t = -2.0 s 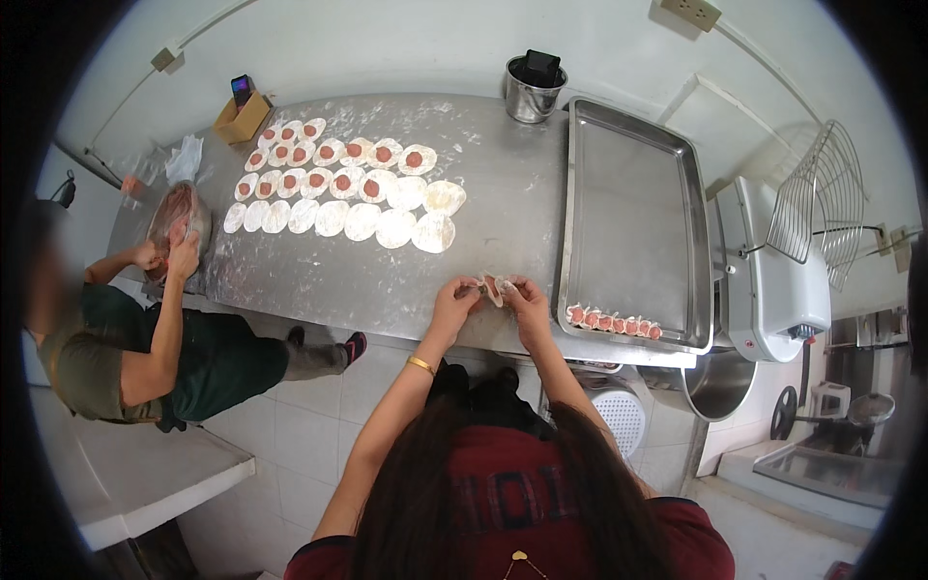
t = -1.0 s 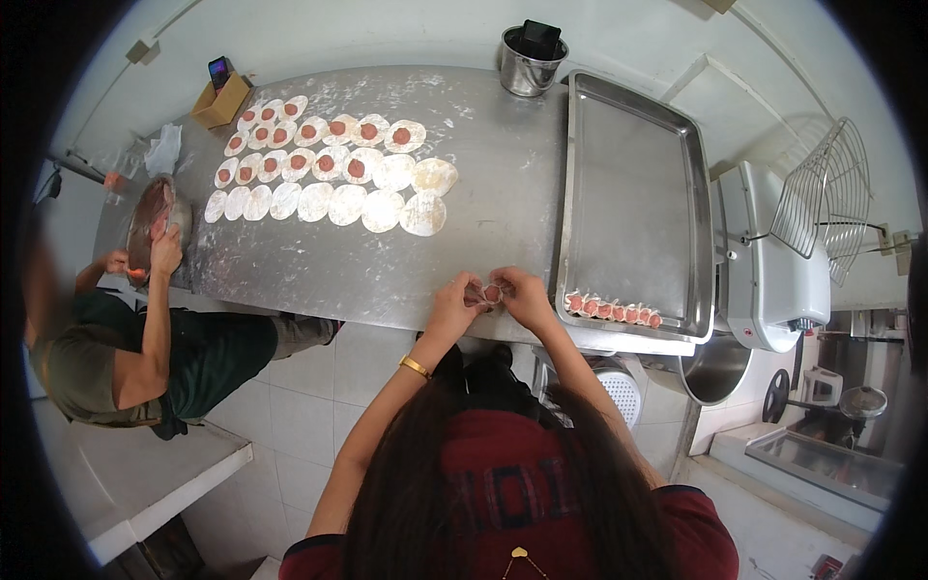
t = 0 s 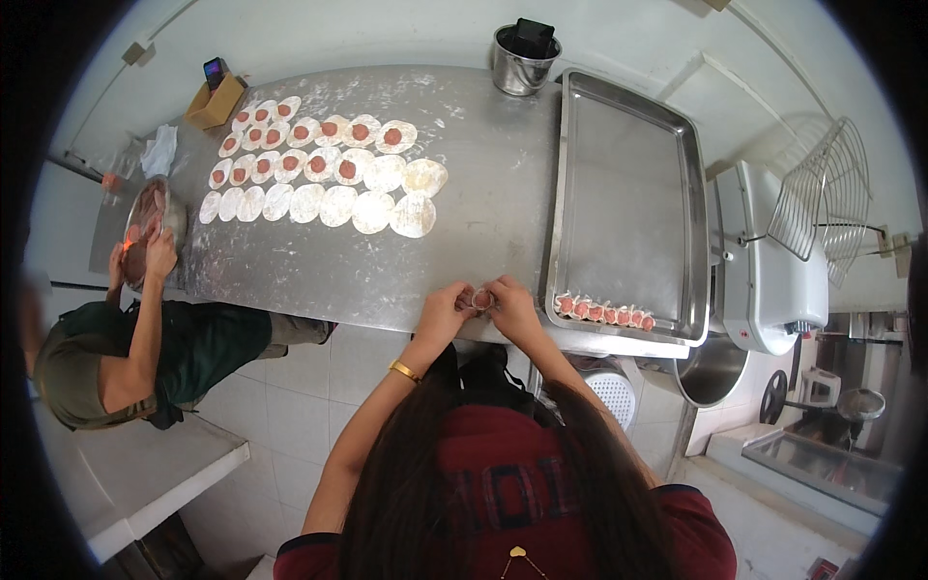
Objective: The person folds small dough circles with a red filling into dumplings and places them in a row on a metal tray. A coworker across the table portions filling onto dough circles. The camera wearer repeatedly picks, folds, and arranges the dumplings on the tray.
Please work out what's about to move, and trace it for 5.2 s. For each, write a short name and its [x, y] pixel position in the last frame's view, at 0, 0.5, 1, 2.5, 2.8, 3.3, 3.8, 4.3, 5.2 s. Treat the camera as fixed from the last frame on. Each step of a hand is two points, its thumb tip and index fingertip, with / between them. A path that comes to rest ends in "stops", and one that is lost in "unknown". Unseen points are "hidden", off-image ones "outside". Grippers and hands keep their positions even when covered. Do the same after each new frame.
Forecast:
dough circle with red filling (dumpling): [481, 299] [482, 296] [479, 289] [666, 326] [666, 325] [668, 325] [665, 326] [664, 326] hidden
left hand: [476, 309]/[470, 294] [475, 308]/[469, 292] [472, 296]/[473, 280] [531, 313]/[531, 275] [529, 312]/[529, 271] [528, 311]/[528, 269] [529, 311]/[527, 268] [528, 311]/[527, 268] [320, 284]/[312, 275]
right hand: [495, 304]/[485, 287] [492, 299]/[482, 283] [492, 299]/[482, 281] [653, 322]/[648, 309] [657, 322]/[644, 306] [656, 323]/[642, 308] [648, 319]/[639, 307] [646, 315]/[639, 305] [383, 109]/[365, 101]

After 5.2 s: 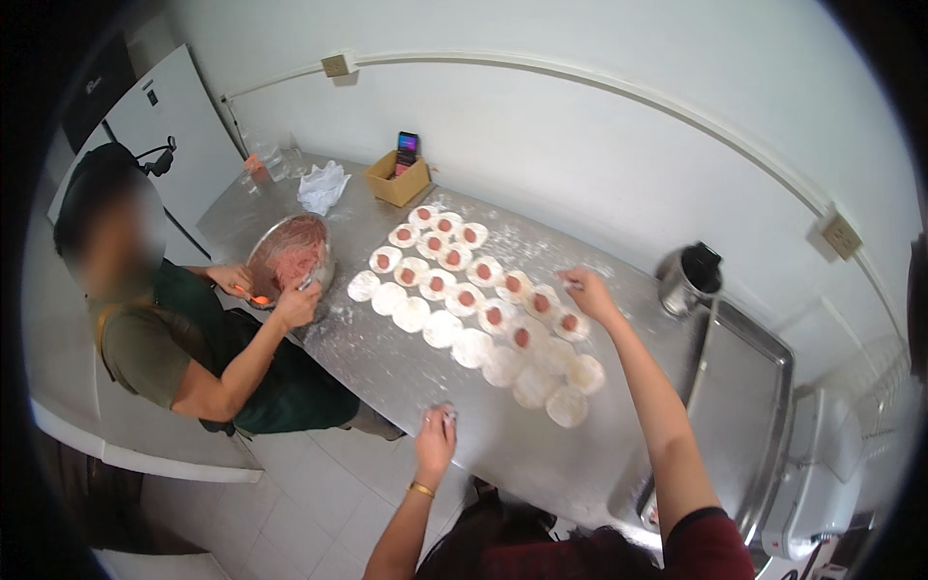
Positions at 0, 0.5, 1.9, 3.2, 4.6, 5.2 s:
dough circle with red filling (dumpling): [423, 216] [423, 216] [416, 222] [581, 466] [581, 484] [583, 488]
dough circle with red filling (dumpling): [447, 225] [447, 225] [646, 401] [635, 427] stops
dough circle with red filling (dumpling): [471, 235] [477, 241] [647, 385] stops
left hand: [452, 421]/[448, 410] [463, 447]/[458, 438] [402, 218]/[395, 222] [568, 456]/[575, 448] [570, 488]/[572, 476] [576, 497]/[575, 483]
right hand: [568, 290]/[555, 274] [483, 232]/[463, 227] [659, 419]/[660, 389] [597, 463]/[593, 456] [589, 492]/[590, 477] [592, 497]/[590, 483]

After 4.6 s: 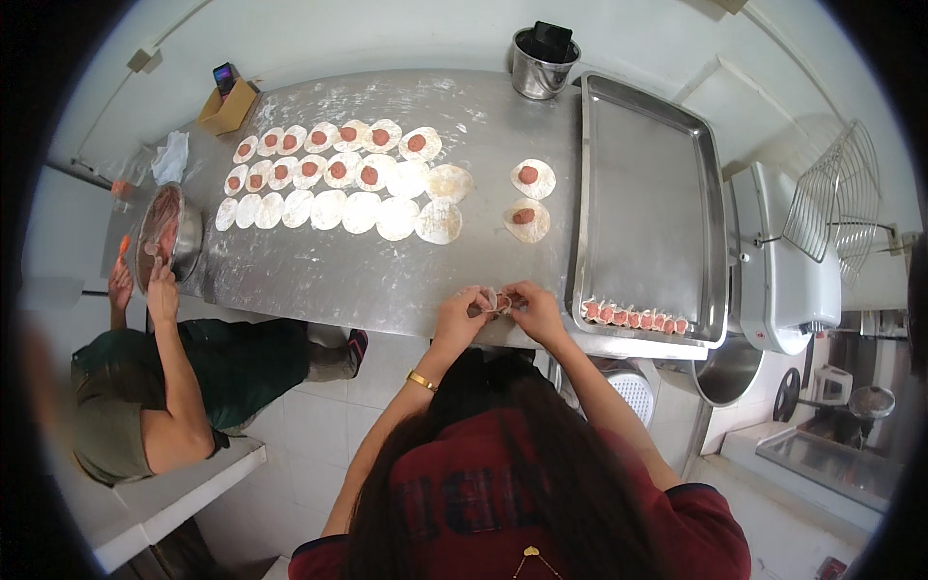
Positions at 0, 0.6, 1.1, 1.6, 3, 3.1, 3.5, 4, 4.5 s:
dough circle with red filling (dumpling): [496, 302] [500, 305] [502, 302] [503, 301] [697, 316] [692, 319] [686, 327] stops
dough circle with red filling (dumpling): [526, 219] [526, 219] [526, 219] [526, 219] [528, 215] [528, 215] [523, 226] [517, 248] [520, 249]
left hand: [488, 311]/[483, 296] [499, 318]/[491, 303] [497, 314]/[492, 297] [495, 310]/[489, 296] [507, 232]/[491, 227] [505, 230]/[491, 226] [498, 240]/[488, 240] [490, 263]/[479, 262] [498, 266]/[489, 266]
right hand: [512, 309]/[505, 292] [516, 312]/[506, 297] [515, 307]/[504, 291] [517, 312]/[508, 291] [691, 323]/[690, 312] [688, 324]/[684, 314] [685, 330]/[673, 312] [677, 333]/[669, 312] [679, 353]/[673, 320]

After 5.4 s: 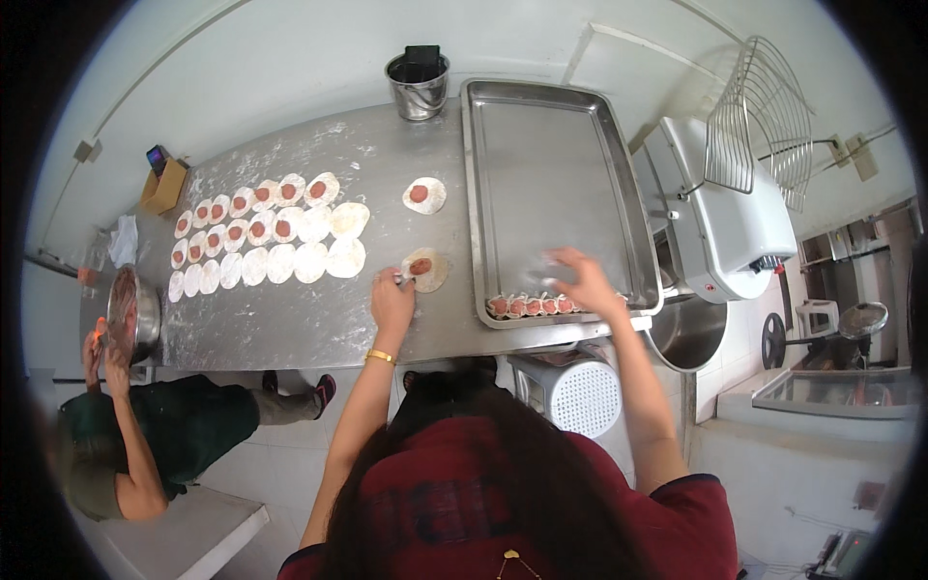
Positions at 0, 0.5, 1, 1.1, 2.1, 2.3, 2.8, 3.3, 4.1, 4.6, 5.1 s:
dough circle with red filling (dumpling): [423, 268] [411, 288] [416, 288] [417, 289] [420, 319] [423, 317] [422, 323] [418, 321] [424, 321] [420, 316] [545, 275]
left hand: [409, 281]/[397, 274] [403, 307]/[398, 297] [407, 298]/[410, 284] [409, 297]/[413, 284] [420, 330]/[413, 318] [423, 327]/[413, 314] [425, 331]/[413, 321] [423, 330]/[414, 320] [420, 328]/[416, 313] [420, 324]/[415, 309] [395, 260]/[393, 258]
right hand: [552, 289]/[546, 255] [431, 304]/[438, 294] [428, 299]/[428, 280] [426, 298]/[426, 280] [437, 318]/[426, 303] [440, 319]/[429, 307] [435, 321]/[426, 314] [434, 324]/[423, 315] [440, 323]/[425, 306] [437, 317]/[420, 308] [553, 291]/[545, 269]

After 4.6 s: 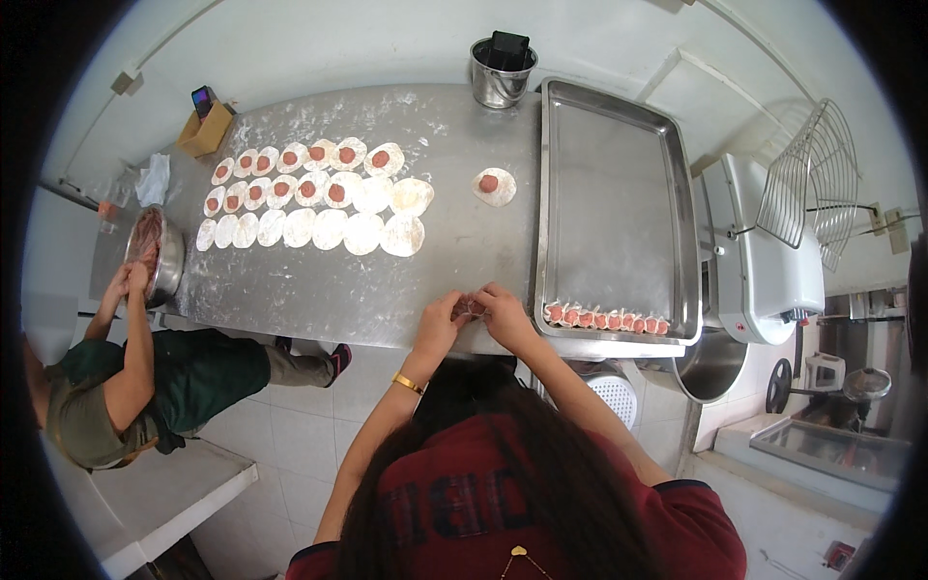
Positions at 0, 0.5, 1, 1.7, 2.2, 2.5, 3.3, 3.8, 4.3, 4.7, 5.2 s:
dough circle with red filling (dumpling): [471, 307] [604, 290] [668, 324] stops
dough circle with red filling (dumpling): [493, 186] [493, 186] [492, 183] [483, 273] [480, 279] [479, 280] [456, 301] [455, 302] [461, 299] [464, 299] [469, 313]
left hand: [467, 314]/[465, 299] [449, 245]/[447, 242] [468, 197]/[455, 195] [448, 287]/[442, 286] [454, 297]/[447, 294] [455, 299]/[448, 295] [439, 296]/[437, 289] [435, 302]/[441, 290] [450, 307]/[448, 300] [453, 313]/[448, 299] [470, 322]/[459, 308]
right hand: [485, 311]/[471, 298] [604, 306]/[601, 283] [670, 335]/[661, 318] [667, 348]/[661, 320] [666, 353]/[658, 318] [666, 355]/[658, 321] [472, 319]/[481, 306] [475, 309]/[477, 300] [472, 306]/[473, 290] [479, 311]/[478, 293] [485, 310]/[475, 298]

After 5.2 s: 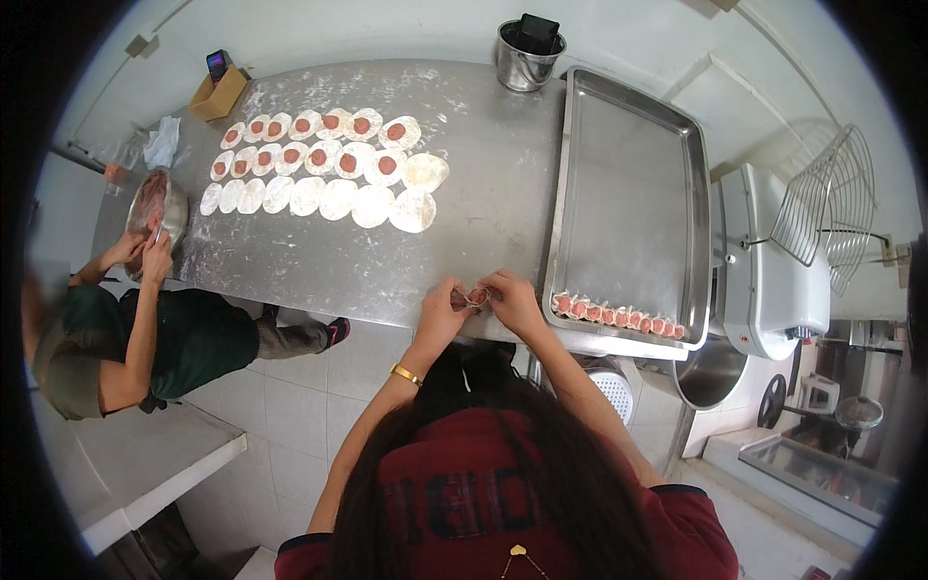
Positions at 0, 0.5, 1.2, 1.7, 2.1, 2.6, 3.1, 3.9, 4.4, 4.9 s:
dough circle with red filling (dumpling): [476, 296] [478, 297] [478, 294] [480, 294] [472, 297] [676, 294] [679, 322] [674, 332] [670, 331] [679, 332]
left hand: [475, 305]/[465, 290] [481, 308]/[473, 295] [474, 306]/[469, 292] [465, 306]/[465, 293] [468, 307]/[468, 291] [455, 311]/[457, 296] [524, 316]/[526, 272] [520, 316]/[522, 270] [515, 313]/[522, 263] [495, 312]/[492, 264]
right hand: [491, 295]/[482, 281] [492, 299]/[484, 293] [494, 300]/[482, 287] [490, 306]/[476, 285] [487, 302]/[472, 288] [673, 304]/[670, 285] [682, 333]/[675, 323] [678, 352]/[675, 335] [672, 351]/[669, 336] [679, 358]/[670, 322]

